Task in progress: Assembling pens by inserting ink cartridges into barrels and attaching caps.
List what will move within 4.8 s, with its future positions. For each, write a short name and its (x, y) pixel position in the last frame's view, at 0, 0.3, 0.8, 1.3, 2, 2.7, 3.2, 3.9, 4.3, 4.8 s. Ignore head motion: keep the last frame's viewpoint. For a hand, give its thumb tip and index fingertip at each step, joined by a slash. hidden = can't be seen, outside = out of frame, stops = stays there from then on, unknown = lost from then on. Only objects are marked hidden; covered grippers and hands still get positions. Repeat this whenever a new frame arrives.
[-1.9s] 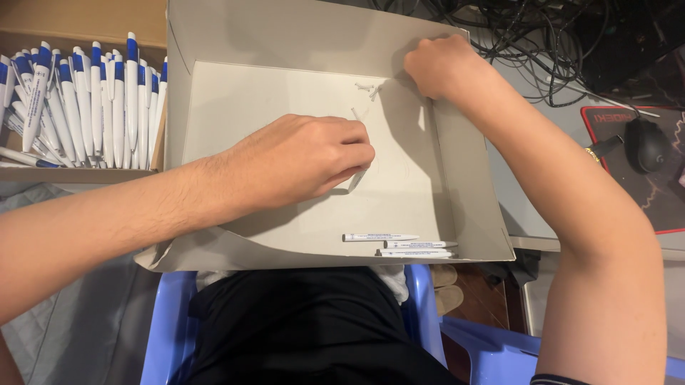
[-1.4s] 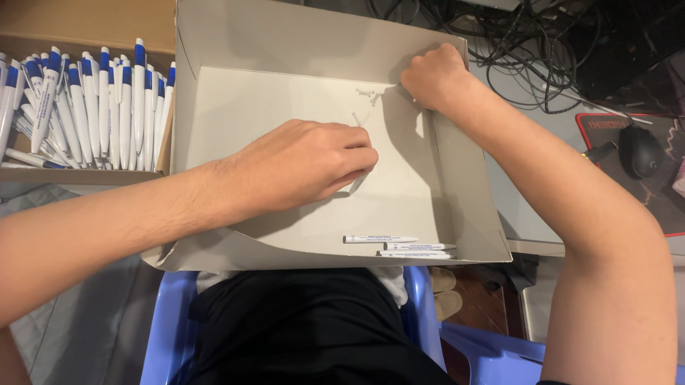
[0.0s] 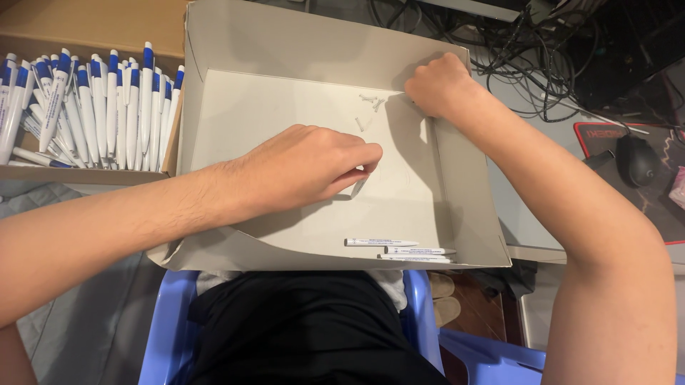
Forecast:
white pen barrel: (359, 184) (359, 183) (364, 182) (364, 184) (364, 184) (363, 184) (363, 186) (383, 174) (393, 167) (398, 168)
small brass-colored pen plunger: hidden hidden (386, 162) (378, 169) (372, 169) (373, 167) (370, 175) (365, 163) stops
blue and white pen cap: hidden hidden hidden hidden hidden hidden hidden hidden (306, 155) (348, 161)
left hand: (360, 174)/(349, 175) (358, 175)/(357, 171) (366, 177)/(357, 156) (368, 178)/(359, 158) (349, 178)/(345, 156) (222, 222)/(230, 222) (225, 220)/(226, 218) (221, 210)/(225, 203) (299, 163)/(305, 158) (338, 163)/(358, 169)
right hand: (439, 92)/(436, 104) (422, 102)/(432, 102) (395, 163)/(391, 163) (393, 171)/(385, 172) (386, 168)/(373, 166) (378, 180)/(365, 165) (373, 183)/(360, 179) (383, 178)/(374, 174) (385, 164)/(359, 159) (386, 170)/(364, 167)

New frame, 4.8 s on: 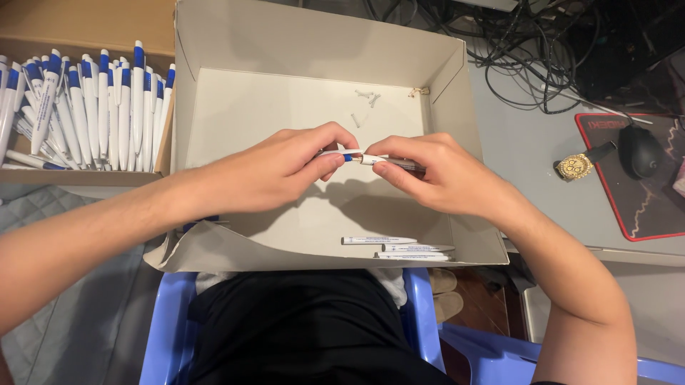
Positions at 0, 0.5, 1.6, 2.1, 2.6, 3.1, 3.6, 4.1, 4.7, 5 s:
white pen barrel: (392, 163) (393, 162) (362, 139) (354, 125) (356, 108) (357, 82) (355, 84) (362, 83) (360, 84) (356, 92)
blue and white pen cap: (340, 156) (343, 159) (320, 135) hidden hidden hidden (306, 81) (314, 78) (316, 77) (308, 90)
left hand: (330, 158)/(351, 164) (346, 167)/(354, 163) (317, 137)/(319, 159) (320, 134)/(340, 139) (322, 105)/(334, 121) (304, 90)/(328, 79) (315, 85)/(322, 90) (314, 75)/(317, 94) (315, 73)/(321, 95) (323, 98)/(324, 97)
right hand: (380, 164)/(358, 162) (376, 169)/(362, 158) (380, 142)/(361, 136) (376, 116)/(357, 112) (377, 105)/(364, 124) (393, 77)/(370, 83) (390, 83)/(389, 111) (386, 94)/(379, 90) (389, 82)/(382, 100) (392, 86)/(390, 115)

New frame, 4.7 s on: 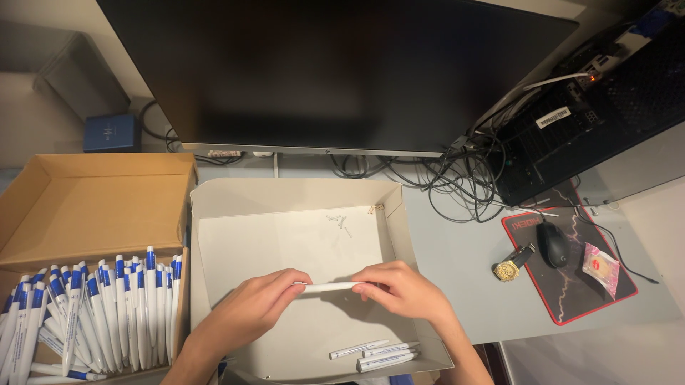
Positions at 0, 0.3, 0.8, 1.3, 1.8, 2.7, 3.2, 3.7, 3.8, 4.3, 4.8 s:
blue and white pen cap: (300, 286) (294, 293) (294, 295) (293, 296) (305, 291) (303, 293) (307, 295) (297, 299) stops
left hand: (299, 287)/(305, 295) (307, 301)/(307, 291) (302, 293)/(300, 302) (310, 308)/(310, 292) (305, 295)/(306, 299) (308, 298)/(312, 298) (309, 300)/(313, 300) stops
right hand: (356, 288)/(352, 294) (359, 285)/(359, 301) (354, 293)/(353, 292) (359, 287)/(360, 300) (354, 297)/(352, 294) (355, 295)/(351, 299) (354, 300)/(360, 306) (356, 293)/(357, 310) (355, 298)/(357, 308) (353, 301)/(368, 310) (356, 296)/(363, 313)

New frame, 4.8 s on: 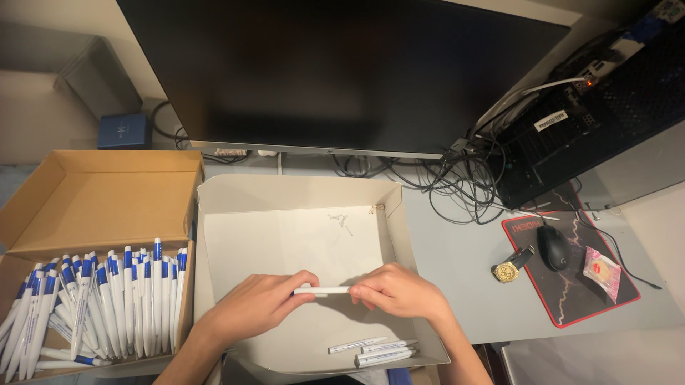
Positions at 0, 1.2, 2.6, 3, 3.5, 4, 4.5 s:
white pen barrel: (332, 290) (88, 296) hidden hidden hidden hidden hidden
blue and white pen cap: (299, 291) (95, 257) hidden hidden hidden hidden hidden
white pen barrel: (356, 344) (350, 326) (347, 292) (344, 276) (338, 227) (335, 226) (381, 226)
thin ink cartridge: hidden hidden hidden hidden (293, 252) (301, 241) (296, 258)
left hand: (310, 297)/(311, 292) (116, 265)/(85, 253) (259, 362)/(253, 362) (283, 319)/(281, 313) (286, 255)/(288, 255) (280, 250)/(298, 246) (302, 255)/(318, 255)
right hand: (354, 290)/(361, 308) (370, 331)/(378, 324) (367, 298)/(368, 296) (362, 288)/(351, 281) (346, 234)/(350, 227) (346, 230)/(351, 227) (345, 238)/(338, 235)

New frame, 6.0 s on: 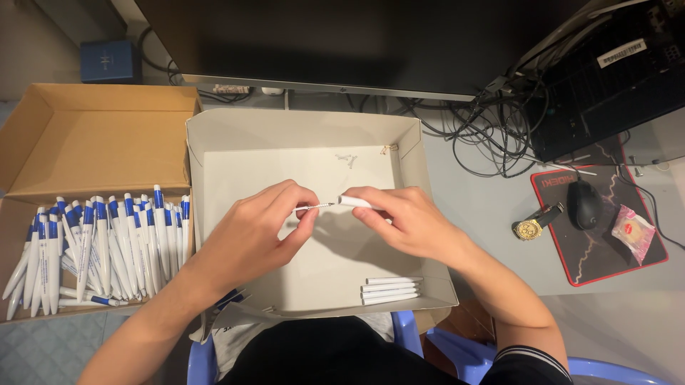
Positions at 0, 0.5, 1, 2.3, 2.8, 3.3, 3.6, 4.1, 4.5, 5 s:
white pen barrel: (362, 203) (346, 221) (335, 223) hidden hidden (324, 215) stops
small brass-colored pen plunger: hidden hidden hidden hidden hidden (357, 188) (341, 210) (331, 214) (328, 214) hidden
left hand: (309, 210)/(315, 211) (318, 219)/(319, 216) (312, 229)/(306, 236) (319, 235)/(312, 238) (320, 232)/(315, 237) (319, 217)/(327, 216) (318, 216)/(326, 210) (322, 221)/(327, 215) (322, 219)/(324, 212) (320, 209)/(303, 197)
right hand: (361, 208)/(341, 198) (343, 228)/(334, 221) (357, 225)/(349, 197) (393, 156)/(389, 159) (393, 149)/(386, 149) (365, 189)/(357, 191) (352, 209)/(336, 212) (344, 213)/(332, 218) (337, 213)/(329, 215) (327, 222)/(307, 192)

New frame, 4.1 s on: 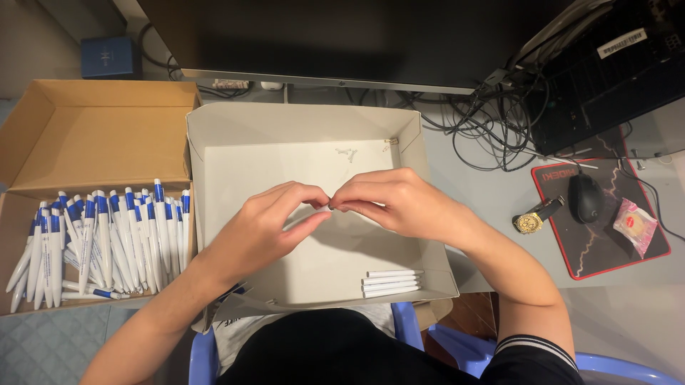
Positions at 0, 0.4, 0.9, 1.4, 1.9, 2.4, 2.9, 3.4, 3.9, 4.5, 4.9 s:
white pen barrel: (327, 206) (325, 208) (326, 207) (330, 193) (330, 191) (332, 190) (333, 197) (332, 207) (330, 214) (335, 223) (337, 229)
small brass-colored pen plunger: (330, 205) (326, 205) hidden hidden hidden (314, 182) (310, 193) hidden hidden hidden hidden
blue and white pen cap: hidden hidden hidden hidden hidden (280, 192) (293, 192) (302, 204) (304, 216) (297, 229) (300, 233)
left hand: (320, 212)/(325, 206) (320, 210)/(322, 203) (318, 200)/(301, 188) (233, 255)/(238, 256) (229, 257)/(231, 263) (274, 195)/(282, 190) (291, 196)/(306, 191) (304, 206)/(315, 204) (310, 221)/(317, 218) (287, 227)/(289, 242) (292, 230)/(288, 244)
right hand: (342, 204)/(330, 209) (335, 203)/(327, 206) (325, 213)/(306, 183) (332, 197)/(310, 181) (337, 195)/(310, 178) (340, 193)/(311, 175) (335, 199)/(314, 175) (331, 211)/(312, 185) (326, 220)/(307, 193) (370, 220)/(357, 219) (371, 230)/(359, 228)

